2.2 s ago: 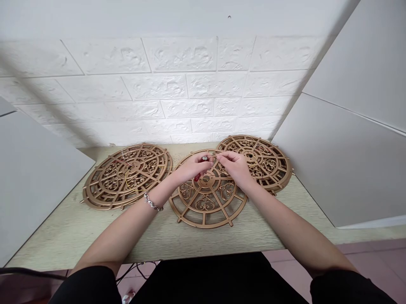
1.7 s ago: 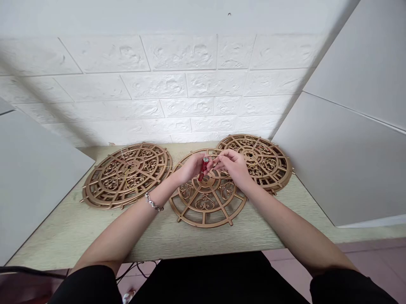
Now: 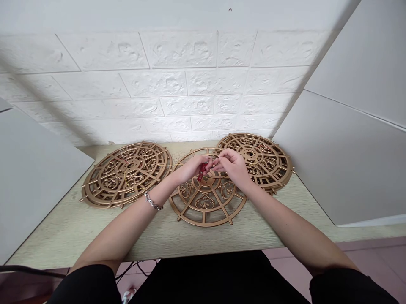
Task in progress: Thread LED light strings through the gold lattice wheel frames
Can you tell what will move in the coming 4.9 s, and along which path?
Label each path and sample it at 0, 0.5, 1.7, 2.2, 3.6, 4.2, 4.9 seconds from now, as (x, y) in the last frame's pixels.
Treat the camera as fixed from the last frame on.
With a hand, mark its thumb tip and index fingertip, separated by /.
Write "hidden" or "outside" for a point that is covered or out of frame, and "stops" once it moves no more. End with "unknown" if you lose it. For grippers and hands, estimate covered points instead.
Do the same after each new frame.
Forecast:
pair of red batteries: (202, 172) (190, 165) (198, 171) (198, 171) (189, 141) (187, 144) (192, 147)
thin LED string wire: (214, 158) (211, 154) (209, 162) (209, 162) (199, 139) (202, 135) (206, 135)
left hand: (209, 161)/(206, 169) (201, 153)/(197, 161) (208, 162)/(203, 172) (209, 162)/(203, 172) (185, 125)/(182, 129) (184, 129)/(182, 132) (189, 131)/(186, 134)
right hand: (218, 159)/(219, 159) (218, 155)/(222, 140) (210, 163)/(207, 165) (211, 163)/(207, 165) (202, 168)/(201, 166) (203, 157)/(202, 158) (201, 160)/(202, 164)

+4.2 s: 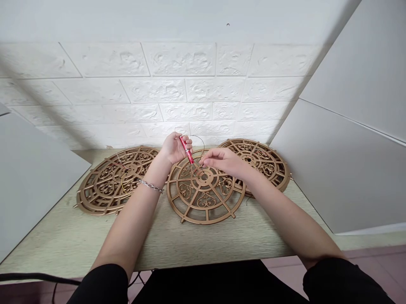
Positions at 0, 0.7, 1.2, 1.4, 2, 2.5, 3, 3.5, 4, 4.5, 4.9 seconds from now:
pair of red batteries: (187, 149) (191, 153) (191, 152) (191, 152) (193, 153) (192, 153) (191, 151) (195, 153) stops
left hand: (184, 135)/(181, 138) (188, 137)/(185, 140) (187, 135)/(184, 138) (189, 135)/(185, 139) (191, 136)/(188, 140) (191, 137)/(188, 140) (187, 136)/(184, 139) (190, 138)/(187, 141) (191, 137)/(196, 143) (191, 137)/(195, 148) (192, 137)/(195, 148)
right hand: (202, 163)/(201, 165) (199, 168)/(201, 172) (200, 162)/(198, 164) (200, 169)/(198, 171) (201, 175)/(198, 178) (198, 180)/(197, 183) (203, 167)/(204, 169) stops

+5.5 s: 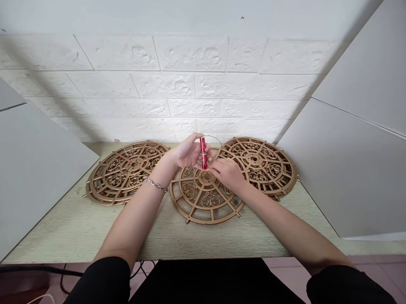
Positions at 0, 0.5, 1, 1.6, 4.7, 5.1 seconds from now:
right hand: (206, 169)/(209, 170) (211, 165)/(209, 168) (213, 163)/(212, 167) (212, 164)/(213, 168) (185, 198)/(200, 211) (208, 169)/(206, 169)

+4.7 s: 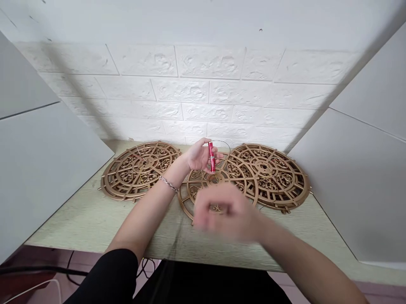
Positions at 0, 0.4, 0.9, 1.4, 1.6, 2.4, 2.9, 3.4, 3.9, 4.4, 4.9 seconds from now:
left hand: (211, 140)/(211, 151) (210, 138)/(210, 150) (209, 139)/(211, 150) (213, 140)/(217, 153) (214, 140)/(219, 155) (216, 144)/(220, 158) (213, 140)/(215, 153) (213, 141)/(216, 153) (217, 140)/(221, 155) (215, 140)/(215, 154) (211, 140)/(212, 151)
right hand: (197, 199)/(210, 213) (217, 173)/(215, 173) (218, 174)/(216, 175) (218, 175)/(217, 176) (218, 175)/(216, 177) (217, 176)/(215, 178) (220, 176)/(219, 179) (220, 176)/(219, 180) (219, 175)/(218, 179) (215, 176)/(217, 178) (216, 175)/(217, 178)

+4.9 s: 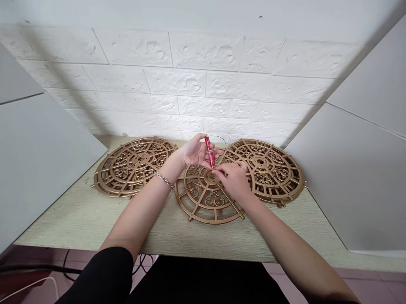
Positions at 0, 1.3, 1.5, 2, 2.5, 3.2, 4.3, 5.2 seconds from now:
pair of red batteries: (210, 152) (212, 150) (212, 150) (213, 150) (206, 151) (208, 141) (203, 162) (202, 163)
thin LED string wire: (224, 141) (224, 141) (224, 140) (226, 141) (220, 141) (225, 139) (226, 159) (209, 170)
left hand: (208, 136)/(210, 146) (211, 134)/(213, 146) (210, 133)/(213, 144) (211, 132)/(210, 140) (202, 134)/(201, 144) (211, 137)/(210, 144) (208, 172)/(198, 172) (205, 173)/(198, 172)
right hand: (213, 170)/(214, 174) (219, 166)/(219, 169) (220, 165)/(219, 168) (216, 167)/(216, 171) (217, 166)/(217, 170) (239, 148)/(235, 154) (252, 146)/(270, 135) (207, 183)/(207, 183)

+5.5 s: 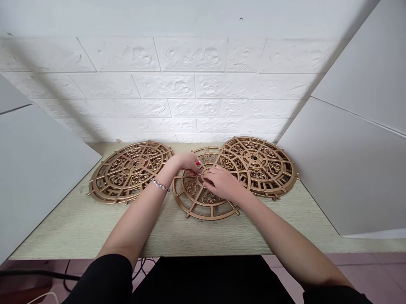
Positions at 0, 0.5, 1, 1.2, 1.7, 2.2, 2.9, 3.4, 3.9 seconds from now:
pair of red batteries: (197, 165) (191, 157) (198, 158) (197, 158) (196, 157) (205, 152) (206, 151) (199, 165) (201, 166)
thin LED string wire: (203, 170) (199, 168) (204, 166) (204, 166) (210, 164) (213, 160) stops
left hand: (198, 173)/(192, 174) (193, 166)/(187, 169) (204, 165)/(194, 168) (202, 166)/(195, 168) (209, 166)/(205, 167) (216, 162)/(211, 164) (220, 159)/(214, 162) (217, 146)/(207, 163) (218, 150)/(209, 164)
right hand: (203, 183)/(204, 183) (203, 183)/(202, 180) (203, 183)/(202, 181) (203, 183)/(203, 181) (207, 171)/(206, 165) (210, 166)/(208, 165) (213, 162)/(212, 163) stops

